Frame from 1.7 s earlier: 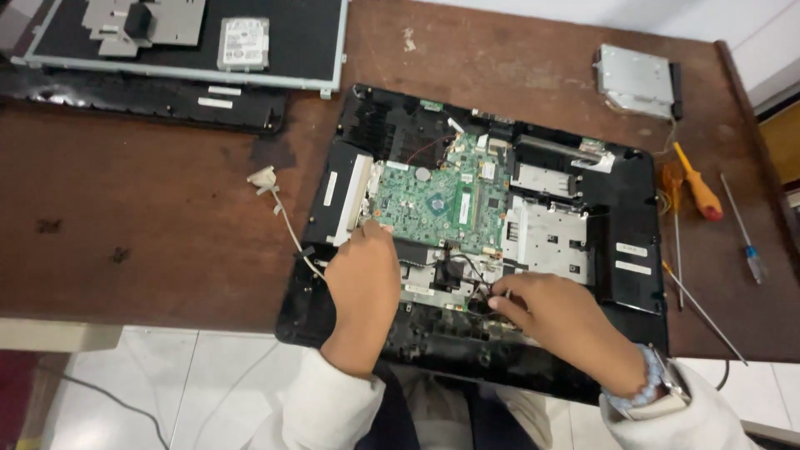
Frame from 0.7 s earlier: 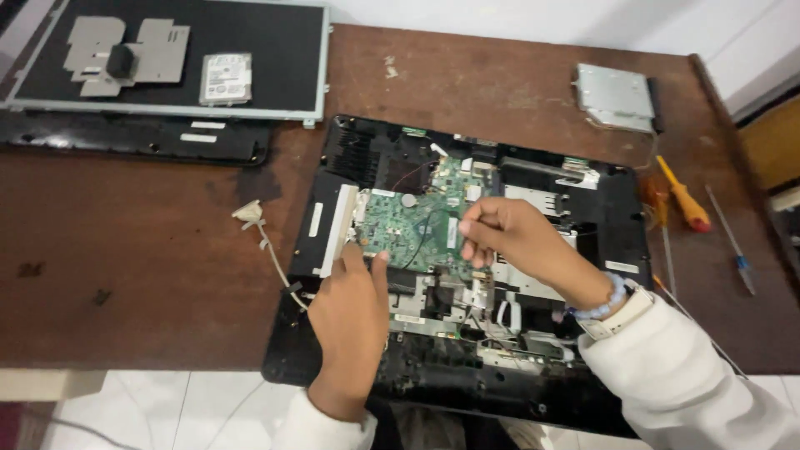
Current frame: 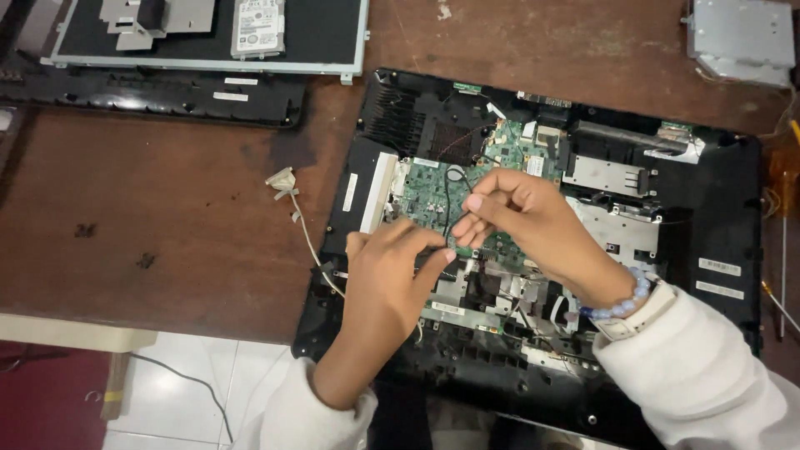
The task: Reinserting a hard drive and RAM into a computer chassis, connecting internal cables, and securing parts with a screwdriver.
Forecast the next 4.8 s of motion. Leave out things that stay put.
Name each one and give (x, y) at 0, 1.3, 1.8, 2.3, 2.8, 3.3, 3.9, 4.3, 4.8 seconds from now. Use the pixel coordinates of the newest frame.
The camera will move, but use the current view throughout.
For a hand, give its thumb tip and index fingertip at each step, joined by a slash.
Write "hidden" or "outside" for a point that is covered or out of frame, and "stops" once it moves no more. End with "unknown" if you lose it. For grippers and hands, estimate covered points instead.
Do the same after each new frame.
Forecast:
thin black internal cable: (451, 188) (428, 272) (427, 272) (420, 270) (411, 263) (408, 264) (408, 264) (408, 264) hidden
left hand: (451, 251)/(442, 251) (398, 221)/(406, 222) (394, 223)/(402, 223) (388, 205)/(394, 206) (371, 231)/(378, 225) (408, 345)/(402, 320) (499, 426)/(496, 344) (473, 401)/(465, 371) (317, 31)/(285, 37)
right hand: (469, 196)/(463, 211) (432, 294)/(448, 293) (429, 303)/(445, 306) (434, 318)/(429, 308) (432, 341)/(430, 293) (725, 285)/(692, 261) (694, 411)/(749, 359) (726, 404)/(713, 347) (680, 232)/(715, 173)

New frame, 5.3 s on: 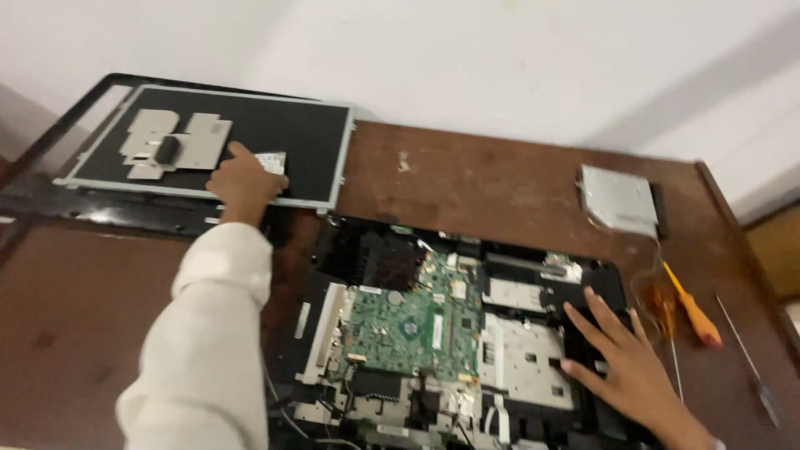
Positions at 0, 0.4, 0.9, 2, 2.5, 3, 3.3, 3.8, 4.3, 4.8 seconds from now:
silver 2.5-inch hard drive: (268, 167) (520, 270) (535, 285) (511, 313) (528, 281) (528, 278) (530, 280) (531, 281) (527, 282) (524, 285)
left hand: (286, 184)/(238, 157) (477, 310)/(519, 238) (453, 289)/(460, 259) (495, 296)/(493, 285) (475, 281)/(461, 261) (462, 287)/(458, 263) (464, 287)/(459, 263) (465, 287)/(462, 267) stops
right hand: (566, 366)/(566, 306) (589, 286)/(556, 257) (562, 283)/(556, 285) (510, 260)/(536, 221) (553, 273)/(547, 275) (546, 264)/(550, 266) (545, 268)/(545, 271) (559, 266)/(564, 266) (542, 270)/(549, 279) (549, 289)/(586, 302)

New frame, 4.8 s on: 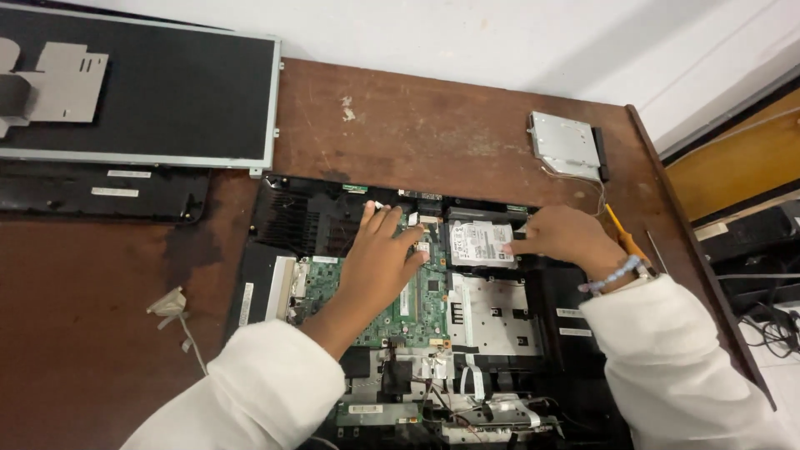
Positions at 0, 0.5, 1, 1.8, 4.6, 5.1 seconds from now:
silver 2.5-inch hard drive: (481, 244) (470, 289) stops
open black computer chassis: (428, 333) (428, 333) (428, 333) (394, 264) (396, 251) (396, 251)
left hand: (429, 252)/(421, 231) (404, 278)/(402, 228) (225, 425)/(229, 442) (317, 101)/(285, 83) (385, 391)/(387, 400) (399, 397)/(406, 392)
right hand: (507, 246)/(542, 256) (504, 225)/(517, 189) (502, 211)/(505, 192) (529, 330)/(550, 340) unknown

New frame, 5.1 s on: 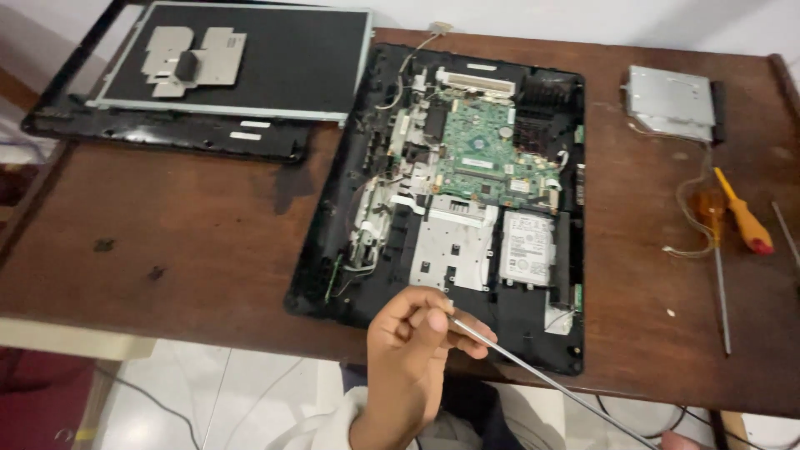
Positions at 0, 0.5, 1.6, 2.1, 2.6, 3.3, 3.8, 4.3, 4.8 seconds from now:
long screwdriver with translucent orange handle: (600, 414) (664, 412) (596, 256) (598, 254) (601, 250) (659, 268) (622, 270) (616, 269) (604, 262)
left hand: (441, 309)/(451, 314) (485, 299)/(521, 279) (552, 289)/(543, 280) (547, 289)/(540, 281) (545, 286)/(549, 278) (543, 281)/(550, 282) (543, 289)/(548, 291) stops

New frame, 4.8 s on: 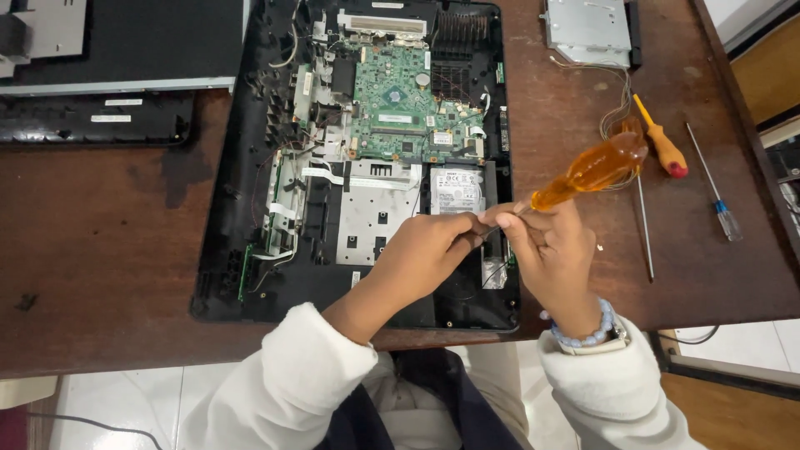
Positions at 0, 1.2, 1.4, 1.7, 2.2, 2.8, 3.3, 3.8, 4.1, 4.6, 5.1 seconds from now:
long screwdriver with translucent orange handle: (535, 202) (513, 224) (525, 209) (547, 206) (521, 224) (500, 224) (549, 221) (579, 206) (578, 199) (562, 198) (533, 192)
left hand: (476, 241)/(483, 235) (464, 228)/(482, 196) (551, 231)/(580, 158) (613, 237)/(585, 148) (521, 234)/(515, 227) (511, 225)/(497, 220) (518, 242)/(505, 225) (442, 195)/(436, 203) (440, 196)/(436, 206) (446, 212)/(457, 216) (474, 218)/(485, 211)
right hand: (498, 214)/(519, 208) (487, 223)/(508, 238) (487, 227)/(507, 241) (504, 235)/(506, 234) (508, 229)/(513, 234) (486, 241)/(487, 248) (500, 241)/(501, 248) (507, 220)/(495, 233) (507, 217)/(495, 230) (494, 216)/(488, 230) (478, 218)/(483, 229)

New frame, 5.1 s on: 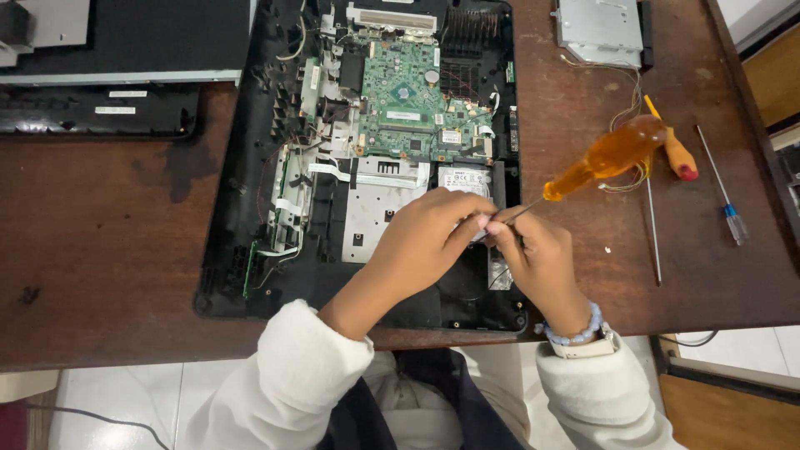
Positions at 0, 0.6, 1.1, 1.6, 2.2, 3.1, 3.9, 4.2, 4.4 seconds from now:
long screwdriver with translucent orange handle: (548, 194) (530, 188) (529, 204) (528, 203) (526, 201) (535, 228) (540, 224) (589, 219) (630, 202)
left hand: (487, 219)/(498, 212) (517, 204)/(522, 202) (525, 210)/(523, 214) (526, 210)/(524, 219) (524, 207)/(519, 219) (535, 222)/(524, 237) (529, 226)/(532, 232) (492, 223)/(493, 213) (470, 248)/(470, 248)
right hand: (489, 219)/(494, 230) (487, 228)/(496, 227) (506, 235)/(510, 242) (504, 236)/(518, 253) (500, 231)/(508, 246) (507, 242)/(525, 273) (509, 238)/(507, 258) (526, 228)/(516, 231) (556, 214)/(539, 215)

